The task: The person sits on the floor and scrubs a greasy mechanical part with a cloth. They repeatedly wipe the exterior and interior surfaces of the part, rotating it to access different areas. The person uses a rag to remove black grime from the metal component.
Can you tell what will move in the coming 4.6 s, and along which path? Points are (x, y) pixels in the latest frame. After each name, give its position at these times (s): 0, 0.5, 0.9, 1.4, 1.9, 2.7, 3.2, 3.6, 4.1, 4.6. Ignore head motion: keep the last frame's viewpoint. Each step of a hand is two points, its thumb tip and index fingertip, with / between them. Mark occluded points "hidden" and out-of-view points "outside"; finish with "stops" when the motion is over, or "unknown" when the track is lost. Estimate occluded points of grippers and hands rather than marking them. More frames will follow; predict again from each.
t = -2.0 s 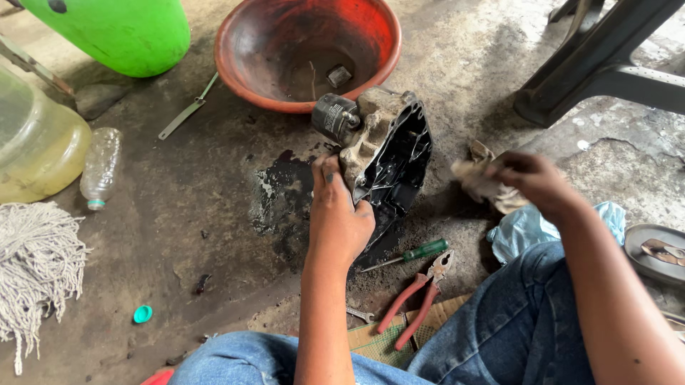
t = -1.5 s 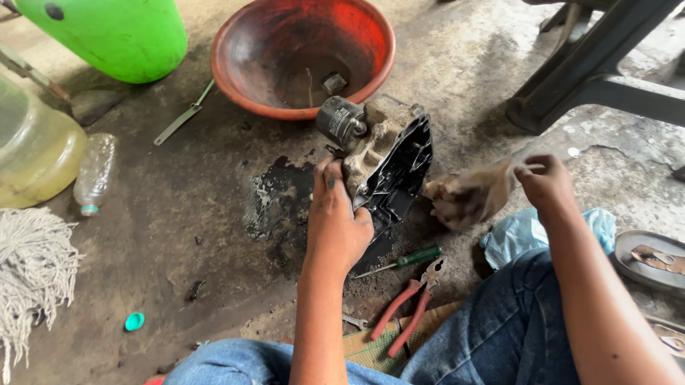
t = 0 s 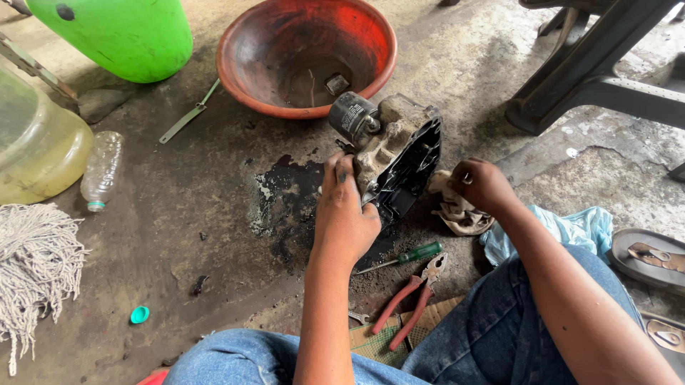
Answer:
greasy metal engine cover with oil filter: (394, 160) (394, 161) (396, 159) (394, 160) (395, 157) (395, 159) (396, 159) (395, 163) (400, 151) (379, 162)
tan rag with black print: (458, 195) (478, 167) (495, 164) (504, 166) (478, 170) (468, 191) (469, 209) (462, 213) (519, 136) (499, 169)
left hand: (364, 205)/(351, 159) (362, 204)/(352, 159) (363, 203)/(354, 160) (360, 202)/(352, 157) (361, 201)/(355, 157) (363, 200)/(354, 156) (359, 198)/(351, 156) (361, 198)/(350, 154) (364, 197)/(356, 151) (351, 194)/(332, 153)
right hand: (451, 184)/(455, 180) (502, 144)/(502, 134) (541, 122)/(539, 125) (526, 141)/(543, 116) (511, 139)/(507, 141) (480, 175)/(477, 176) (489, 189)/(491, 174) (477, 199)/(467, 188) (612, 98)/(602, 107) (487, 149)/(492, 125)

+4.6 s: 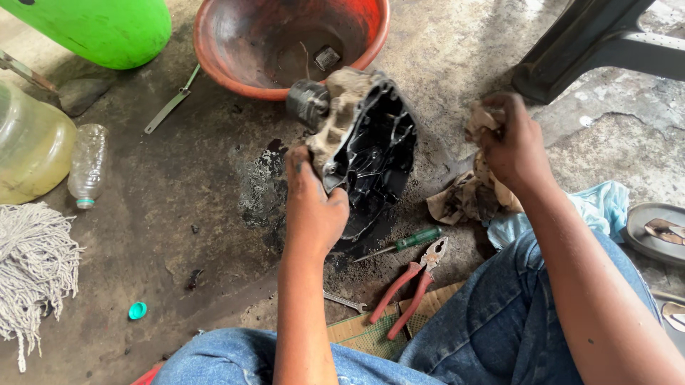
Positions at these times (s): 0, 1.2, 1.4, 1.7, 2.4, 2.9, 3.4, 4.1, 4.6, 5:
grease-stained brown rag: (458, 201) (461, 185) (440, 197) (453, 206) (448, 178) (460, 162) (449, 233) (435, 205) (441, 215) (445, 214)
left hand: (333, 187)/(310, 144) (332, 189)/(311, 149) (334, 190)/(313, 148) (334, 191)/(319, 150) (338, 191)/(326, 148) (337, 189)/(322, 145) (337, 193)/(322, 146) (337, 191)/(321, 149) stops
right hand: (483, 130)/(489, 103) (433, 217)/(432, 211) (438, 194)/(444, 181) (457, 210)/(452, 200) (459, 151)/(458, 142) (508, 104)/(507, 102) (419, 215)/(398, 205) (434, 171)/(433, 173) (431, 189)/(418, 164) (441, 166)/(439, 165)

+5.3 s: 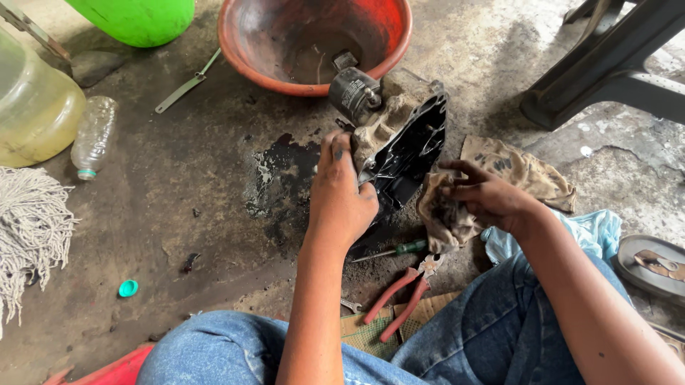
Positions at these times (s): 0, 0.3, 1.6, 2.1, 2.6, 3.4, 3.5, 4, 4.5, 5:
greasy metal engine cover with oil filter: (396, 144) (394, 148) (396, 142) (399, 141) (394, 149) (391, 150) (389, 155) (384, 149) (394, 156) (383, 149)
grease-stained brown rag: (447, 212) (444, 217) (452, 218) (479, 174) (461, 216) (459, 243) (453, 243) (458, 227) stops
left hand: (361, 182)/(350, 136) (360, 182)/(351, 139) (361, 182)/(348, 135) (361, 181)/(357, 138) (359, 181)/(350, 139) (351, 178)/(340, 136) (352, 180)/(331, 133) (342, 181)/(324, 132) (351, 190)/(342, 142) (340, 184)/(326, 134)
right hand: (453, 191)/(444, 171) (452, 202)/(453, 184) (469, 200)/(466, 196) (527, 135)/(524, 132) (453, 190)/(442, 180) (416, 223)/(399, 214) (422, 215)/(406, 207) (407, 227)/(392, 204) (410, 223)/(395, 210) (413, 215)/(391, 192)

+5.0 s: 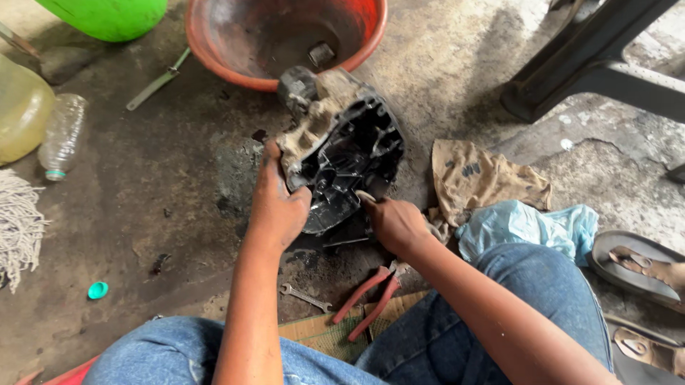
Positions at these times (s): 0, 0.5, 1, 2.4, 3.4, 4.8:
grease-stained brown rag: (431, 228) (421, 248) (420, 247) (440, 193) (449, 205) (435, 205)
left hand: (299, 189)/(283, 138) (296, 185)/(264, 139) (297, 183)/(269, 137) stops
right hand: (383, 216)/(363, 193) (392, 217)/(373, 199) (399, 214)/(379, 201) (465, 160)/(442, 152) (452, 189)/(450, 182) (424, 161)/(423, 150)

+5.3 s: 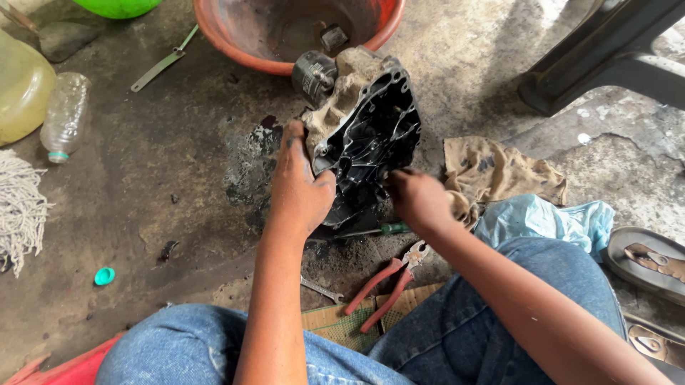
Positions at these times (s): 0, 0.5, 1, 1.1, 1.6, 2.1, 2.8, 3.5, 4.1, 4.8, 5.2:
greasy metal engine cover with oil filter: (364, 134) (370, 131) (364, 137) (368, 139) (363, 141) (360, 139) (336, 145) (334, 146) (341, 143) (364, 141) (364, 139)
grease-stained brown rag: (455, 209) (455, 217) (452, 224) (456, 227) (448, 223) (456, 225) (462, 231) (460, 222) (443, 219) (453, 222) (452, 222)
left hand: (322, 170)/(295, 119) (328, 178)/(314, 130) (322, 174)/(306, 127) (327, 174)/(300, 125) (321, 176)/(296, 123) (318, 174)/(292, 126) (295, 184)/(279, 134) (294, 187)/(276, 137) (298, 180)/(291, 130) (316, 180)/(295, 125) (317, 178)/(306, 125)
right hand: (392, 189)/(393, 184) (393, 206)/(379, 194) (399, 217)/(378, 196) (403, 220)/(383, 199) (390, 215)/(376, 200) (398, 220)/(382, 199) (403, 229)/(376, 199) (403, 217)/(399, 214) (389, 210)/(383, 211) (399, 218)/(395, 216) (399, 224)/(396, 226)

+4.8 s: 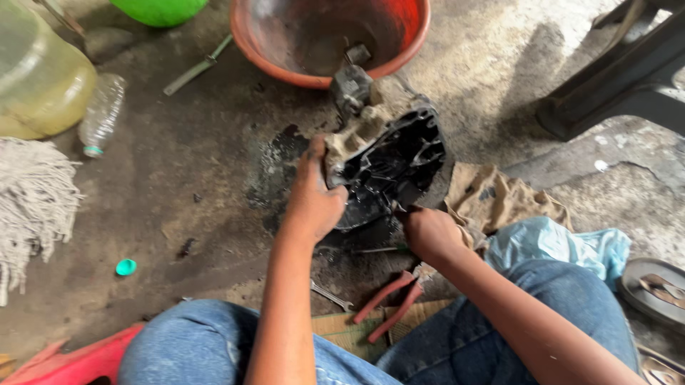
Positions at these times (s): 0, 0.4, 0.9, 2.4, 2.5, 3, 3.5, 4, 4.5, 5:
greasy metal engine cover with oil filter: (385, 152) (385, 150) (386, 154) (397, 140) (400, 140) (399, 142) (401, 139) (403, 141) (398, 139) (391, 143)
left hand: (337, 186)/(320, 132) (338, 184)/(331, 133) (339, 182)/(326, 127) (349, 187)/(348, 132) (353, 184)/(347, 125) (347, 191)/(349, 134) (354, 184)/(354, 129) (351, 186)/(353, 133) (352, 182)/(350, 128) (348, 176)/(334, 122)
right hand: (412, 228)/(408, 226) (412, 233)/(409, 236) (405, 226)/(402, 227) (403, 199)/(402, 198) (401, 205)/(400, 200) (406, 203)/(401, 195) (404, 215)/(399, 207) (397, 200)/(397, 196) (410, 205)/(405, 199) (419, 224)/(421, 224)

